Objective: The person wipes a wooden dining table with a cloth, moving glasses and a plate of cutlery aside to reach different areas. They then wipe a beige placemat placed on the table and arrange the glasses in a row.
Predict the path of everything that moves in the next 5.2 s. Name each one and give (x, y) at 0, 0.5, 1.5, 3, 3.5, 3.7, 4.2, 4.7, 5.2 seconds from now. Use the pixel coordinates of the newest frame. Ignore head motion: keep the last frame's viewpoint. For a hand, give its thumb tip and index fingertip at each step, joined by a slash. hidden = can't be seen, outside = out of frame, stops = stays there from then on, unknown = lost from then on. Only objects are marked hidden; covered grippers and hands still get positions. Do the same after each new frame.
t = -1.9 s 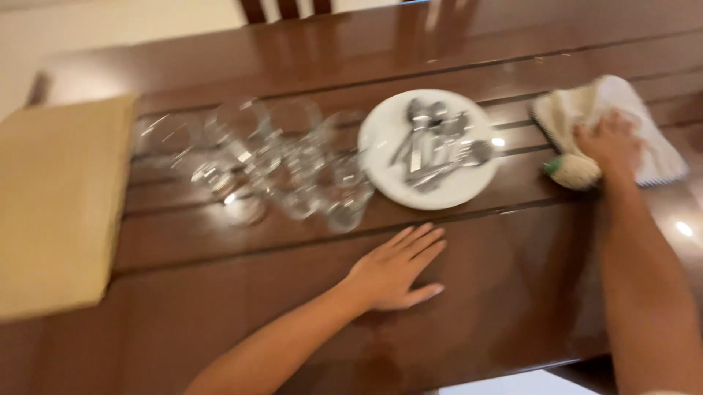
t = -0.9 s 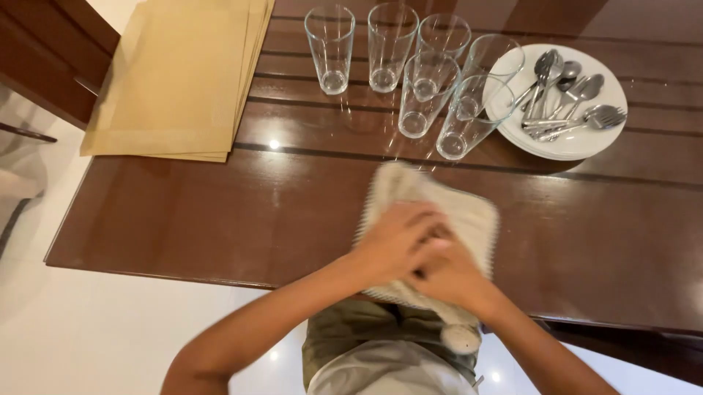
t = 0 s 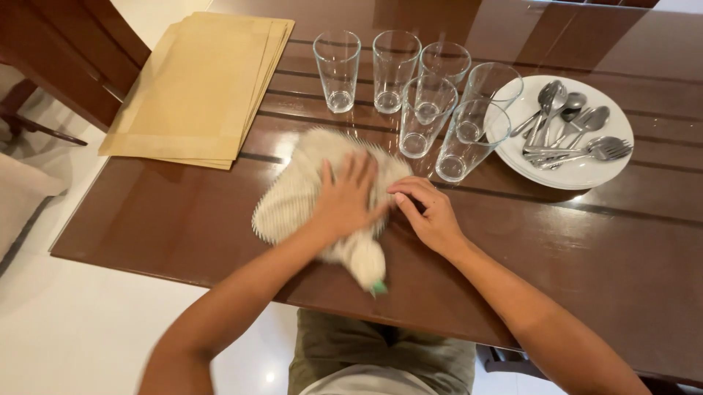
beige cloth with pineapple ornament: (325, 200) (274, 177) (316, 177) (289, 162) (279, 228) (296, 180) (313, 239) (339, 200) (356, 248)
left hand: (391, 204)/(374, 163) (326, 171)/(308, 142) (366, 188)/(353, 152) (340, 157)/(322, 124) (328, 228)/(326, 186) (347, 181)/(338, 145) (357, 247)/(363, 203) (387, 210)/(379, 167) (414, 167)/(383, 118)
right hand: (397, 197)/(388, 191) (392, 198)/(384, 196) (403, 190)/(390, 190) (404, 190)/(389, 197) (404, 190)/(391, 199) (405, 189)/(391, 197) (420, 183)/(401, 190) (419, 183)/(402, 186) (356, 253)/(363, 212)

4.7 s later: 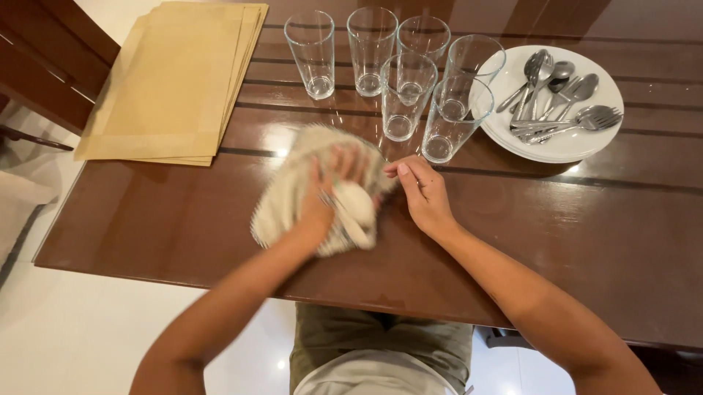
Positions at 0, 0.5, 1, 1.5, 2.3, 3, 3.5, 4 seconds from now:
beige cloth with pineapple ornament: (324, 189) (341, 236) (449, 248) (359, 175) (337, 158) (329, 182) (345, 153) (391, 254)
clear drinking glass: (405, 97) (405, 97) (398, 99) (288, 87) (266, 78) (263, 77) (271, 77) (297, 96)
left hand: (373, 195)/(362, 151) (395, 149)/(360, 100) (409, 124)/(381, 79) (315, 113)/(270, 73) (295, 106)/(249, 66) (293, 103)/(248, 66) (298, 106)/(253, 66) (320, 120)/(281, 78)
right hand: (400, 166)/(383, 170) (341, 241)/(346, 199) (471, 260)/(469, 210) (335, 177)/(347, 135) (311, 168)/(323, 128) (299, 194)/(300, 150) (318, 160)/(331, 120) (377, 272)/(368, 223)

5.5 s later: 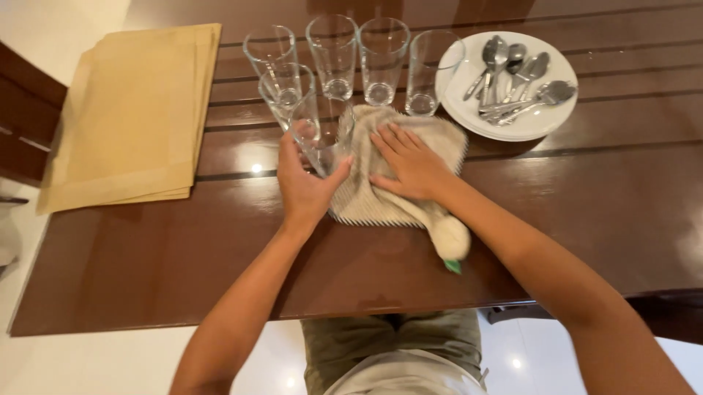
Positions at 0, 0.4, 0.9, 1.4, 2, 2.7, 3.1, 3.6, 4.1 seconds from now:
beige cloth with pineapple ornament: (398, 170) (382, 209) (391, 175) (422, 204) (391, 210) (396, 209) (451, 199) (459, 201) (459, 201)
clear drinking glass: (324, 137) (318, 133) (318, 132) (231, 109) (238, 109) (246, 107) stops
left hand: (351, 162)/(300, 119) (345, 158)/(293, 118) (344, 155)/(292, 115) (268, 130)/(207, 107) (265, 124)/(206, 105) (300, 132)/(206, 107) (444, 108)/(435, 55) (473, 121)/(441, 112) (478, 114)/(470, 112)
right hand: (371, 184)/(371, 138) (366, 224)/(354, 180) (361, 187)/(358, 142) (404, 220)/(396, 173) (374, 232)/(362, 184) (381, 231)/(373, 182) (433, 207)/(437, 160) (588, 113)/(584, 113) (567, 100)/(557, 95)

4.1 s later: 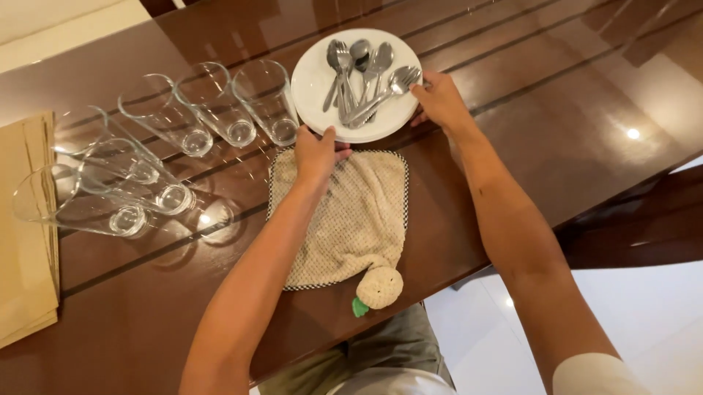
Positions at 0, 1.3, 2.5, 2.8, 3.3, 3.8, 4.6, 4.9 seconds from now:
beige cloth with pineapple ornament: (338, 222) (338, 222) (351, 40) (345, 19) outside (339, 18) (330, 211) (301, 231)
stack of white plates with cutlery: (357, 86) (481, 53) stops
left hand: (331, 127)/(327, 125) (329, 205)/(328, 196) (296, 234)/(280, 196) (296, 234)/(279, 195) (297, 227)/(284, 195) (293, 231)/(279, 195) (290, 236)/(268, 195) (321, 245)/(304, 207)
right hand: (412, 85)/(405, 81) (410, 134)/(425, 103) (330, 34)/(351, 12) (323, 11)/outside outside (319, 21)/outside (318, 219)/(304, 187) (265, 155)/(295, 89)

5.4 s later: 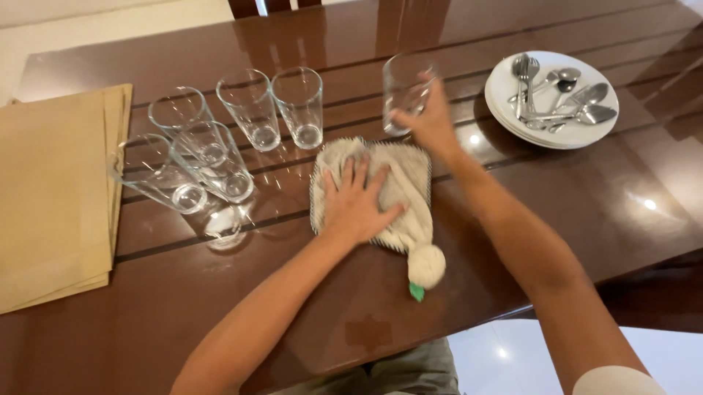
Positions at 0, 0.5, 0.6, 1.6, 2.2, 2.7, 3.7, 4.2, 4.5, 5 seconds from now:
beige cloth with pineapple ornament: (373, 200) (379, 123) (376, 113) (372, 140) (341, 238) (325, 241) (342, 98) (344, 142) (323, 243) (318, 266)
clear drinking glass: (406, 94) (465, 68) stops
clear drinking glass: (301, 108) (301, 108) (301, 108) (301, 108) (301, 108) (305, 104) (414, 77) (409, 84) stops
left hand: (406, 205)/(387, 167) (401, 118)/(386, 94) (405, 110)/(387, 88) (408, 141)/(391, 111) (359, 253)/(356, 214) (362, 261)/(335, 211) (371, 89)/(354, 72) (366, 143)/(360, 120) (345, 256)/(343, 219) (355, 274)/(331, 228)
right hand: (389, 115)/(418, 75) (443, 90)/(498, 54) (452, 110)/(492, 81) (423, 133)/(418, 122) (397, 134)/(400, 109) (296, 134)/(313, 88) (393, 103)/(433, 69) (395, 103)/(445, 66) (370, 126)/(381, 105) (242, 143)/(253, 83)

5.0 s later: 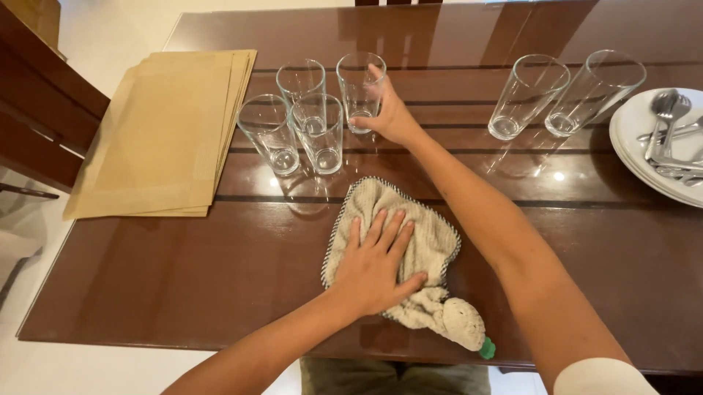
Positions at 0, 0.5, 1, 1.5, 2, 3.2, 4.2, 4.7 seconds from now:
beige cloth with pineapple ornament: (390, 255) (406, 160) (408, 116) (371, 264) (357, 276) stops
clear drinking glass: (321, 133) (321, 133) (321, 133) (321, 133) (321, 133) (322, 135) (400, 96) (400, 96)
clear drinking glass: (271, 134) (271, 134) (271, 134) (271, 134) (271, 134) (269, 135) (264, 129) (260, 111)
clear drinking glass: (361, 92) (457, 85) (524, 128) (465, 101) stops
left hand: (426, 273)/(410, 222) (437, 160)/(423, 130) (438, 120)/(429, 97) (393, 288)/(402, 250) (380, 304)/(385, 260) (290, 168)/(243, 137) (285, 159)/(243, 135) (281, 134)/(239, 112)
right hand: (348, 121)/(371, 67) (427, 121)/(465, 77) (484, 162)/(531, 120) (437, 125)/(475, 94) (434, 124)/(473, 94) (309, 166)/(337, 120) (375, 152)/(399, 128) (290, 128)/(323, 84)

